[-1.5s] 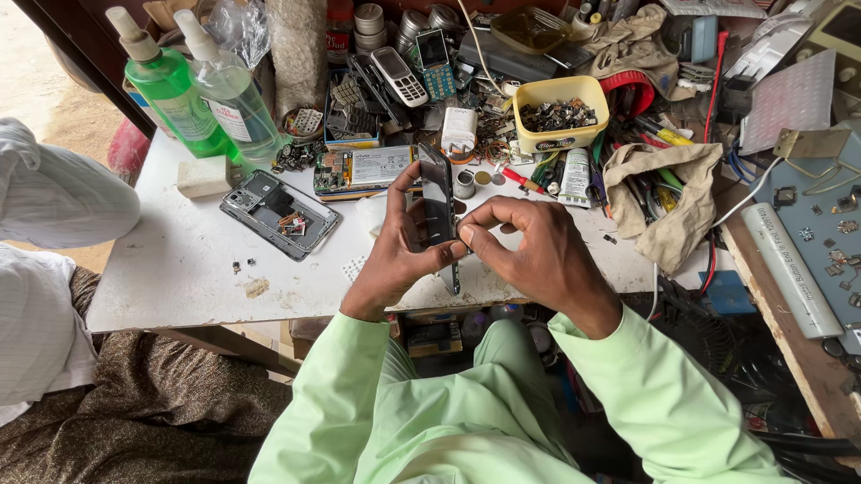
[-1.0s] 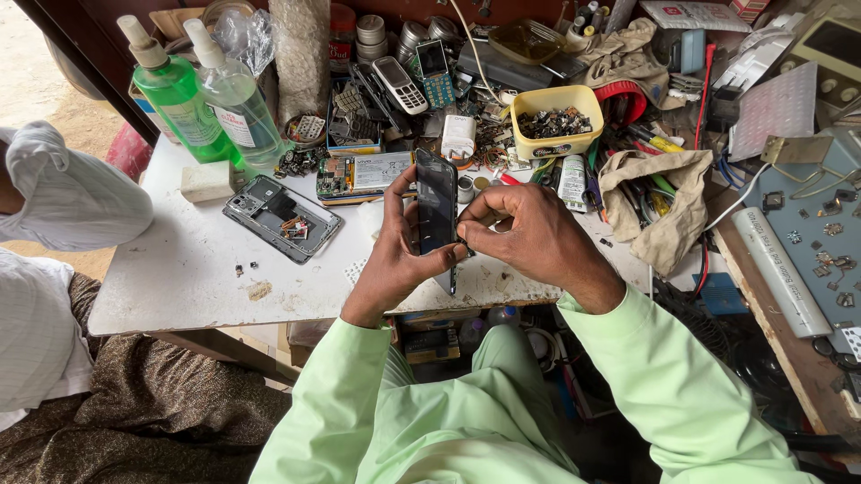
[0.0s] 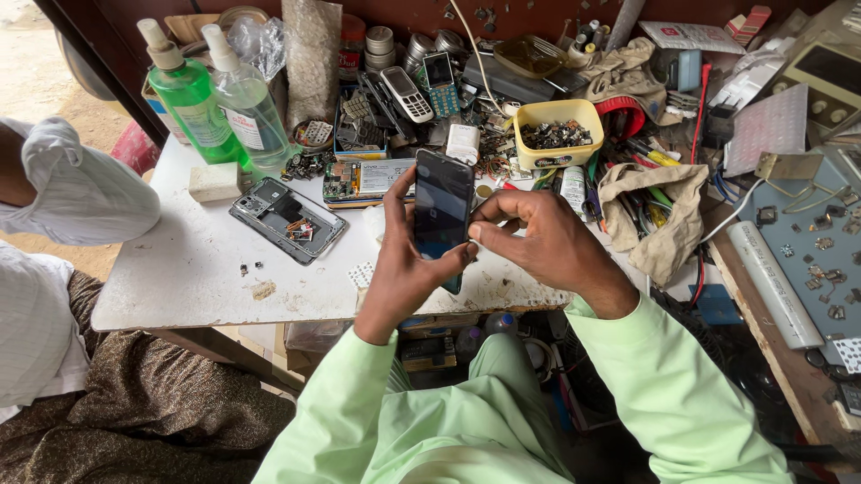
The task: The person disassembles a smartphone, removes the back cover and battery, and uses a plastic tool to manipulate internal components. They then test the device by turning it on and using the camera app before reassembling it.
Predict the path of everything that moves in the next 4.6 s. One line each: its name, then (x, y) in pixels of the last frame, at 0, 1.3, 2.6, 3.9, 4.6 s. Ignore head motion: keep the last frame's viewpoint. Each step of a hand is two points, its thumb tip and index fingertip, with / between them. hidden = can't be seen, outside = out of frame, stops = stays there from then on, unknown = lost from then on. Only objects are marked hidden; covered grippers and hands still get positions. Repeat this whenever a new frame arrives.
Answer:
black Oppo smartphone without back cover: (443, 215) (436, 261) (463, 316) (460, 314) (467, 294)
metal tweezers: hidden hidden (510, 243) (492, 244) (489, 248)
left hand: (472, 250)/(415, 166) (404, 232)/(463, 225) (457, 265)/(466, 257) (451, 261)/(462, 259) (474, 281)/(458, 238)
right hand: (475, 233)/(478, 230) (505, 231)/(509, 205) (505, 259)/(514, 245) (509, 256)/(515, 243) (516, 272)/(522, 250)

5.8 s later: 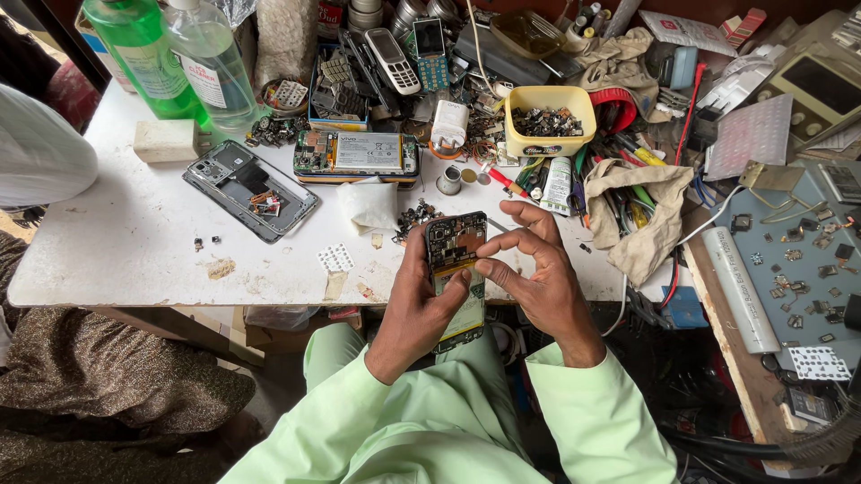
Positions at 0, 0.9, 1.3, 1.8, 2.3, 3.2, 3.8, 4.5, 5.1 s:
black Oppo smartphone without back cover: (457, 280) (452, 294) (441, 296) (424, 288) (423, 281) (433, 260) (457, 263) (458, 274) (448, 258)
left hand: (467, 275)/(457, 228) (459, 294)/(451, 238) (452, 287)/(439, 240) (431, 279)/(416, 235) (431, 271)/(413, 228) (441, 259)/(413, 213) (466, 255)/(446, 210) (447, 232)/(437, 169) (452, 219)/(427, 148)
right hand: (479, 269)/(484, 254) (474, 272)/(493, 242) (509, 206)/(499, 178) (530, 248)/(489, 232) (496, 315)/(498, 271) (288, 310)/(279, 303) (450, 351)/(487, 286) (484, 339)/(470, 287) (476, 259)/(471, 260)

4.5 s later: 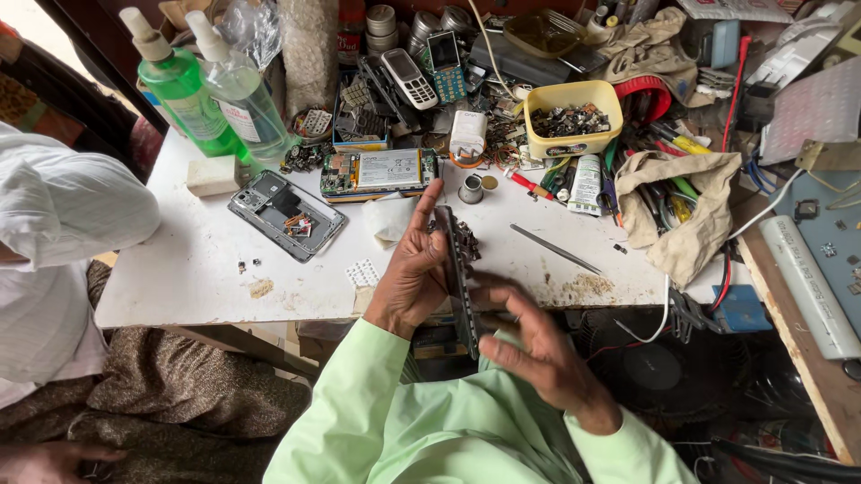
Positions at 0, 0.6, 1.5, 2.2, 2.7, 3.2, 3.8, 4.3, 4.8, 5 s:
black Oppo smartphone without back cover: (459, 280) (450, 265) (446, 263) stops
left hand: (443, 240)/(436, 182) (447, 227)/(424, 163) (443, 225)/(419, 160) stops
right hand: (485, 341)/(473, 292) (475, 264)/(473, 265) stops

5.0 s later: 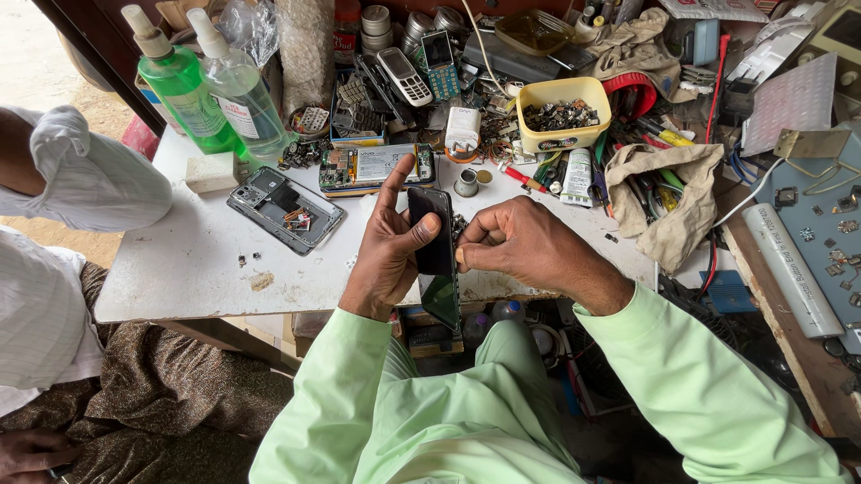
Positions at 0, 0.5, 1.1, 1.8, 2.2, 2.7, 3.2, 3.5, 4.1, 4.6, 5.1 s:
black Oppo smartphone without back cover: (436, 257) (437, 257) (436, 263) (393, 267) (191, 294) (173, 283) (194, 260) (184, 267) (163, 283) stops
left hand: (436, 222)/(409, 159) (437, 221)/(410, 160) (439, 224)/(410, 167) (434, 322)/(359, 244) (230, 342)/(108, 267) (195, 324)/(115, 252) (367, 329)/(350, 264) (328, 341)/(315, 289) (368, 334)/(365, 303) (377, 261)/(362, 226) (388, 257)/(388, 217)
right hand: (463, 259)/(464, 261) (464, 259)/(463, 260) (465, 289)/(458, 274) (427, 302)/(420, 289) (449, 307)/(439, 283) (512, 309)/(506, 286) (532, 305)/(532, 285) (620, 258)/(625, 234) (587, 236)/(590, 224) (556, 242)/(559, 220) (534, 211)/(535, 182)

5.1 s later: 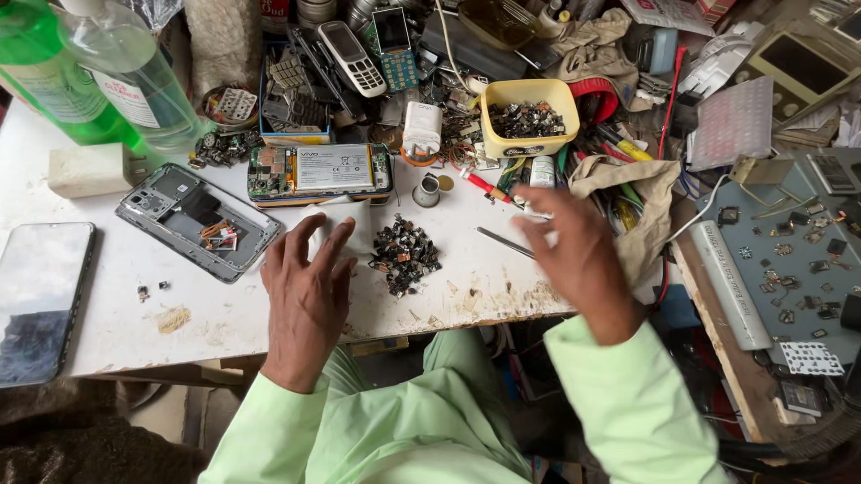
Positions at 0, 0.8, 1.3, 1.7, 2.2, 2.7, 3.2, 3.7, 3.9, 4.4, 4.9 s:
yellow plastic tub of small parts: (529, 117) (529, 117) (529, 117) (529, 117) (529, 117) (529, 117) (522, 123) (462, 192) (459, 209) (450, 217) (449, 219)
left hand: (348, 267)/(349, 223) (366, 277)/(357, 230) (341, 283)/(365, 237) (346, 272)/(354, 238) (332, 286)/(349, 235) (327, 289)/(337, 220) (334, 269)/(331, 217) (458, 266)/(389, 187) (446, 258)/(383, 173) (426, 274)/(396, 186) (430, 289)/(424, 201)
right hand: (514, 224)/(517, 191) (438, 302)/(446, 222) (405, 297)/(405, 220) (405, 300)/(411, 202) (418, 301)/(431, 218) (417, 272)/(431, 201) (531, 153)/(541, 141) (493, 233)/(491, 216) (480, 254)/(482, 235) (448, 255)/(466, 201) (449, 253)/(454, 216)

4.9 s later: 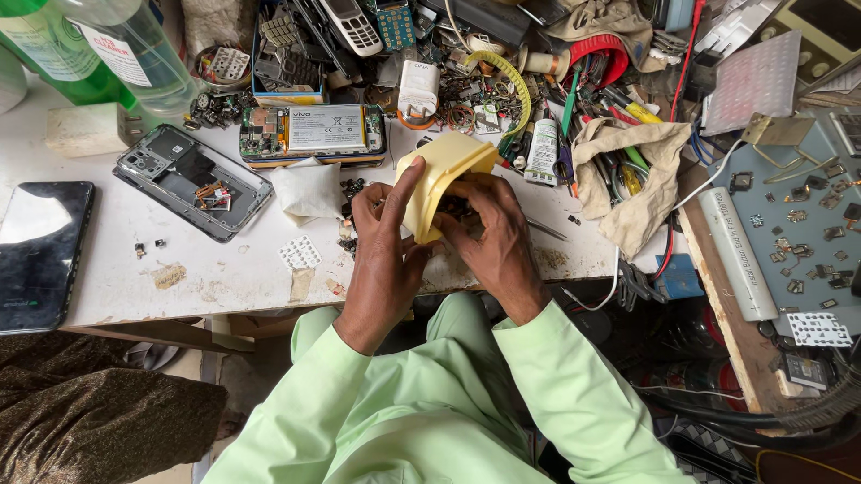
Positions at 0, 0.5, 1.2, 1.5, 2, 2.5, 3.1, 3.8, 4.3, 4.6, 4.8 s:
metal tweezers: (542, 227) (542, 227) (542, 227) (542, 227) (542, 227) (542, 227) (542, 227) (561, 200) stops
yellow plastic tub of small parts: (443, 184) (439, 186) (437, 185) (423, 172) (438, 166) (490, 144) (568, 64) stops
small bunch of metal phone connectors: hidden (464, 224) (470, 229) (476, 222) (476, 222) (476, 222) (476, 222) (476, 222) (485, 213) (484, 210) (480, 203)
left hand: (420, 256)/(415, 163) (431, 254)/(420, 165) (429, 251)/(404, 156) (425, 239)/(381, 143) (419, 197)/(378, 142) (449, 181)/(390, 134) (275, 208)/(284, 205) (285, 218)/(292, 213) stops
right hand: (442, 220)/(450, 182) (478, 205)/(469, 180) (472, 225)/(471, 208) (495, 217)/(490, 206) (494, 218)/(493, 175) (531, 183)/(536, 156) (587, 122)/(619, 79) (564, 214)/(581, 189) (485, 244)/(455, 211) (470, 244)/(461, 227) (479, 238)/(448, 210)

